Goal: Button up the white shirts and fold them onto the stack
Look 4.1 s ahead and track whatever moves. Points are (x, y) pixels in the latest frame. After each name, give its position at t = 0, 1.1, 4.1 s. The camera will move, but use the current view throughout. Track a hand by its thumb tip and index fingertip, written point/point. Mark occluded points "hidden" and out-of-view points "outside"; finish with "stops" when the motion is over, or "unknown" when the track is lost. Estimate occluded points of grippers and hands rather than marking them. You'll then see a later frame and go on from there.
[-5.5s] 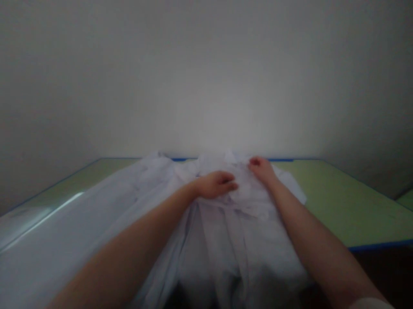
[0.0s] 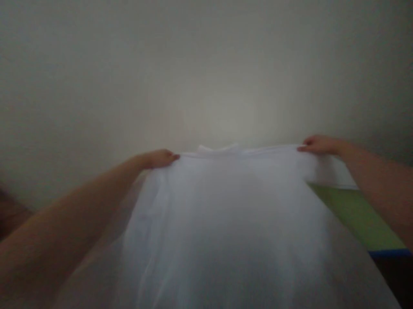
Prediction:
white shirt: (229, 227) (248, 221) (283, 163)
left hand: (179, 157)/(173, 162) (229, 143)/(229, 137) unknown
right hand: (300, 149)/(307, 151) (401, 225)/(380, 215) outside

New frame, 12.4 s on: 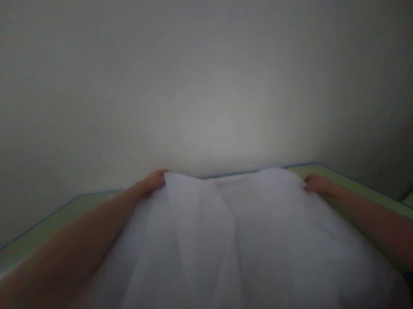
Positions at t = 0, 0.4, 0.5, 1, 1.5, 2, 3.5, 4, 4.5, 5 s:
white shirt: (236, 245) (231, 239) (231, 238) (221, 231) (225, 229) (234, 255) (240, 243) (240, 243) (241, 248) (243, 255)
left hand: (173, 178)/(176, 178) (178, 186)/(182, 179) (183, 195)/(194, 185) (183, 169)/(185, 167) (178, 160)/(179, 158) (155, 188)/(162, 191) (173, 193)/(177, 193) (173, 198)/(181, 195) (168, 204)/(184, 198) (184, 253)/(193, 245)

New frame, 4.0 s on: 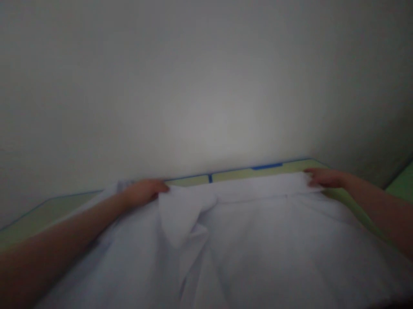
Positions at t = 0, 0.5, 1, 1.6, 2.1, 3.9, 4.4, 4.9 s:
white shirt: (236, 240) (237, 246) (240, 253) outside (242, 279) (245, 245) (243, 245) (242, 238)
left hand: (161, 195)/(170, 192) (155, 202)/(173, 195) (171, 255)/(182, 246) (157, 259)/(172, 256) (170, 221)/(176, 221) (171, 196)/(174, 196) (181, 194)/(179, 196) (190, 186)/(189, 185)

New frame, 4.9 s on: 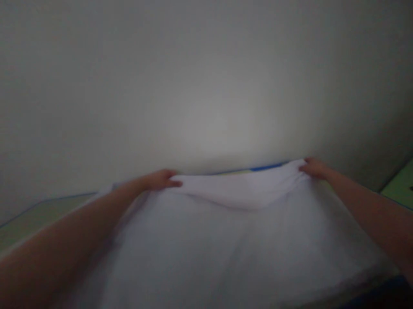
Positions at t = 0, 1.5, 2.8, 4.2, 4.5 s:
white shirt: (236, 236) (234, 229) (233, 226) (237, 227) (238, 224)
left hand: (181, 184)/(180, 183) (190, 186)/(190, 184) (188, 181)/(191, 174) (205, 189)/(216, 183) (213, 182)/(216, 182)

